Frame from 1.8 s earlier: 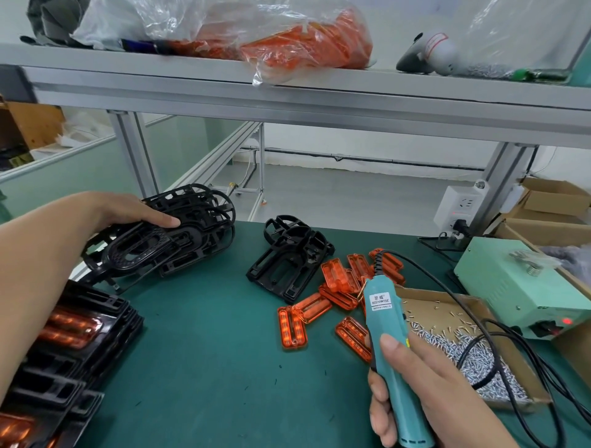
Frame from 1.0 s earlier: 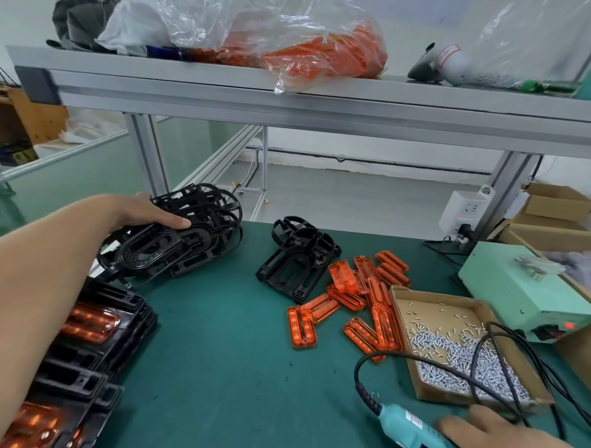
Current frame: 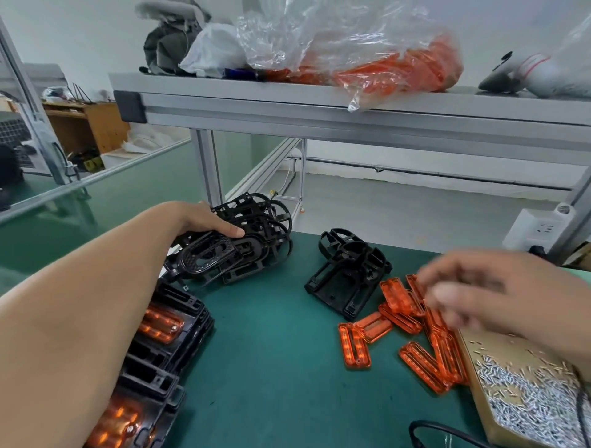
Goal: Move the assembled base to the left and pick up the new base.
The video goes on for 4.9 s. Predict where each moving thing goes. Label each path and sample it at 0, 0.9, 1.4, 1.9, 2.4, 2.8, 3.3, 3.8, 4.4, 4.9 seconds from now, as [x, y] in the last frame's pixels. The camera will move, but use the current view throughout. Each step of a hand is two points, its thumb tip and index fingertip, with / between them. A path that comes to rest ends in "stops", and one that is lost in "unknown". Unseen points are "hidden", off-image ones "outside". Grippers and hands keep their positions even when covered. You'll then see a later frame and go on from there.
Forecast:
stack of black plastic bases: hidden [232, 245] [255, 255] [269, 261] [299, 267] [326, 278] [332, 287] [334, 292] stops
black plastic base: [348, 272] [348, 272] [348, 272] [370, 267] [406, 280] [432, 286] [443, 287] [456, 297] stops

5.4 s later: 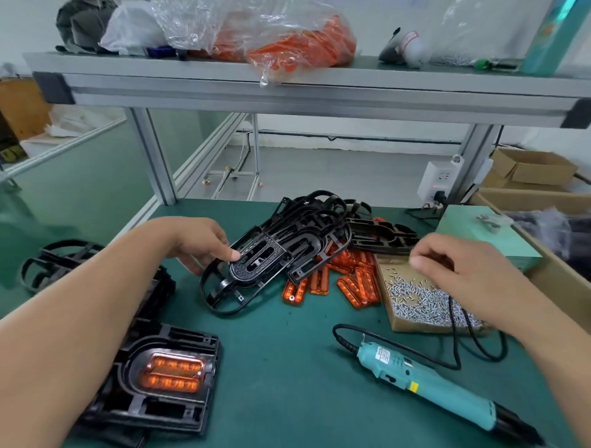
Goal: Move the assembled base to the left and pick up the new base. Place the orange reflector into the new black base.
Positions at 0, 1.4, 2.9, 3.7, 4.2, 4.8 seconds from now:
teal electric screwdriver: [434, 388] [435, 382] [543, 299] [531, 300] [506, 294] [487, 293]
stack of black plastic bases: [282, 248] [300, 245] stops
black plastic base: [257, 263] [274, 265] [342, 393] stops
orange reflector: [351, 291] [351, 291] [355, 296] [358, 319] [371, 385] [369, 383]
left hand: [240, 259]/[226, 259] [263, 263]/[252, 256] [344, 284]/[350, 281] [360, 324]/[356, 309] [379, 404]/[382, 364] [379, 397]/[377, 362]
right hand: [410, 260]/[414, 268] [450, 400]/[430, 334] [539, 266]/[519, 276] [530, 266]/[510, 275] [510, 263]/[486, 272] [488, 263]/[465, 273]

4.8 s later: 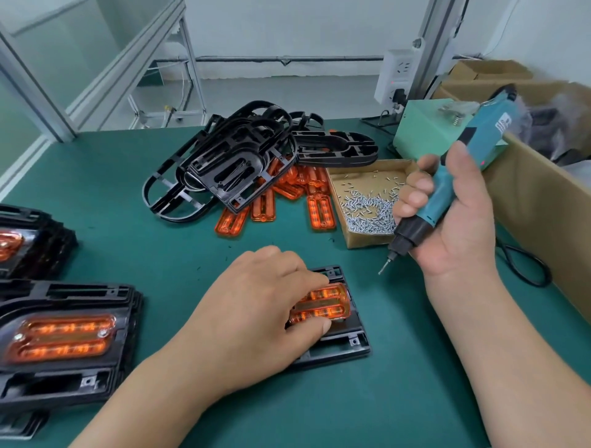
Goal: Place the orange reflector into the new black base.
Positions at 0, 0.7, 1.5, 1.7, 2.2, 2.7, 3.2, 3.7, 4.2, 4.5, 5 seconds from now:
teal electric screwdriver: [451, 180] [396, 185] [353, 201] [341, 230] [323, 248] [334, 246] [332, 249] [330, 247] [328, 250] stops
black plastic base: [325, 338] [325, 338] [325, 338] [310, 327] [298, 322] [298, 320] [296, 321] stops
orange reflector: [319, 305] [299, 256] [312, 257] [329, 293] [320, 304] [322, 305] [320, 304] [319, 304] stops
left hand: [329, 318]/[327, 282] [303, 262]/[310, 238] [290, 253]/[290, 261] [305, 293]/[293, 295] [299, 290]/[286, 261] [307, 294]/[288, 259] [306, 303]/[291, 256] [303, 305]/[298, 256] [294, 311]/[306, 282] [297, 309]/[310, 282] [296, 301]/[310, 279]
right hand: [452, 147]/[425, 164] [359, 209]/[361, 197] [331, 245]/[338, 232] [338, 274]/[339, 249] [323, 283]/[334, 259] [331, 289]/[338, 262] [331, 290]/[336, 266] [326, 295]/[330, 261] [326, 293]/[329, 263] stops

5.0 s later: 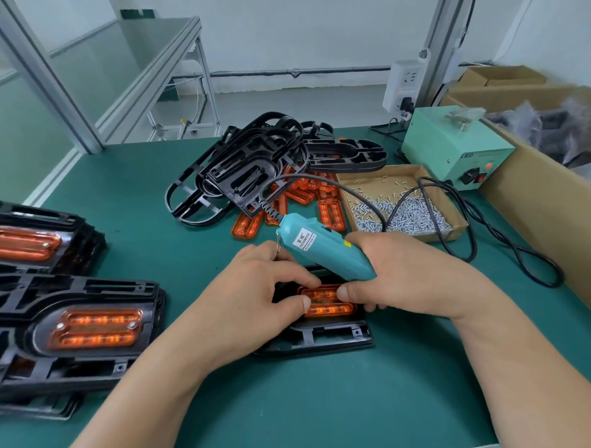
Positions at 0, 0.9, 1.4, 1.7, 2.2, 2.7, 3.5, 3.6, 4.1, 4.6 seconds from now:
teal electric screwdriver: [338, 253] [340, 250] [340, 254] [340, 256] [348, 247] [366, 229] [348, 242] [343, 245] [340, 248] [333, 251]
black plastic base: [308, 321] [303, 331] [298, 334] [297, 335] [298, 332] [298, 327] stops
orange reflector: [327, 301] [327, 312] [324, 315] [325, 313] [328, 310] [327, 304] [326, 301] [325, 303] [320, 301] [318, 305]
left hand: [309, 298]/[322, 277] [317, 316]/[321, 275] [317, 333]/[313, 279] [317, 325]/[312, 269] [304, 323]/[313, 274] [307, 317]/[312, 277] [285, 289]/[317, 275] [301, 287]/[317, 279] [302, 301]/[319, 269] [305, 310]/[317, 262]
right hand: [337, 293]/[338, 266] [336, 297]/[342, 265] [339, 302]/[334, 267] [338, 305]/[334, 269] [341, 292]/[336, 262] [354, 270]/[346, 249] [337, 285]/[336, 256] [333, 287]/[335, 260] [332, 293]/[335, 263] [330, 293]/[337, 265]

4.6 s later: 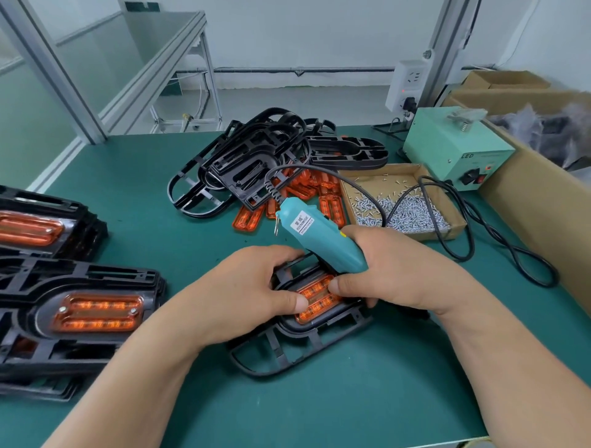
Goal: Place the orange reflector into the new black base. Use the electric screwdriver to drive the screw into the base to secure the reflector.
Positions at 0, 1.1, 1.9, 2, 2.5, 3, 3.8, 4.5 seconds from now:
teal electric screwdriver: [332, 246] [524, 166] [544, 162] [543, 163] [486, 172] [436, 152] [447, 163] [446, 163]
orange reflector: [317, 297] [330, 316] stops
small silver screw: hidden hidden hidden hidden hidden [319, 238] [337, 244] [335, 242]
left hand: [303, 302]/[316, 256] [362, 201]/[367, 206] [386, 211]/[384, 211] [384, 202]/[385, 205] [328, 219]/[332, 216] [322, 242]/[331, 228] [337, 248]/[340, 236] [336, 248]/[338, 236]
right hand: [329, 287]/[337, 259] [497, 143]/[493, 158] [519, 137]/[511, 153] [519, 137]/[509, 154] [479, 144]/[456, 156] [418, 117]/[415, 133] [427, 132]/[419, 147] [425, 133]/[416, 149]

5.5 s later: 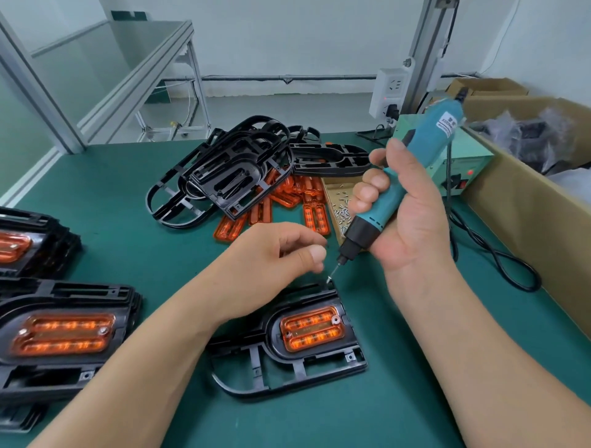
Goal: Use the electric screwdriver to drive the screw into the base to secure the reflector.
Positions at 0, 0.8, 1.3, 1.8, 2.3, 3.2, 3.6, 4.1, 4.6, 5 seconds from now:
teal electric screwdriver: [404, 177] [378, 171] [371, 176] [357, 181] [359, 184] [385, 164] [398, 183] [411, 183] [421, 181] [422, 179]
small silver screw: [329, 279] [335, 317] [336, 321] stops
small silver screw: hidden hidden hidden hidden hidden hidden hidden [305, 254] [317, 257] [315, 248]
left hand: [321, 253]/[326, 244] [313, 306]/[306, 289] [316, 309]/[299, 293] [315, 309]/[298, 291] [316, 307]/[298, 293] [263, 244]/[290, 238] [299, 250]/[299, 248] [298, 254]/[311, 252] [310, 262]/[321, 255] [307, 254]/[318, 245]
right hand: [385, 145]/[372, 160] [336, 190]/[337, 196] [317, 236]/[313, 222] [302, 252]/[310, 236] [305, 246]/[306, 239] [374, 145]/[357, 144] [367, 161]/[371, 164] [383, 161]/[388, 167] [401, 158]/[404, 160] [403, 150]/[402, 161]

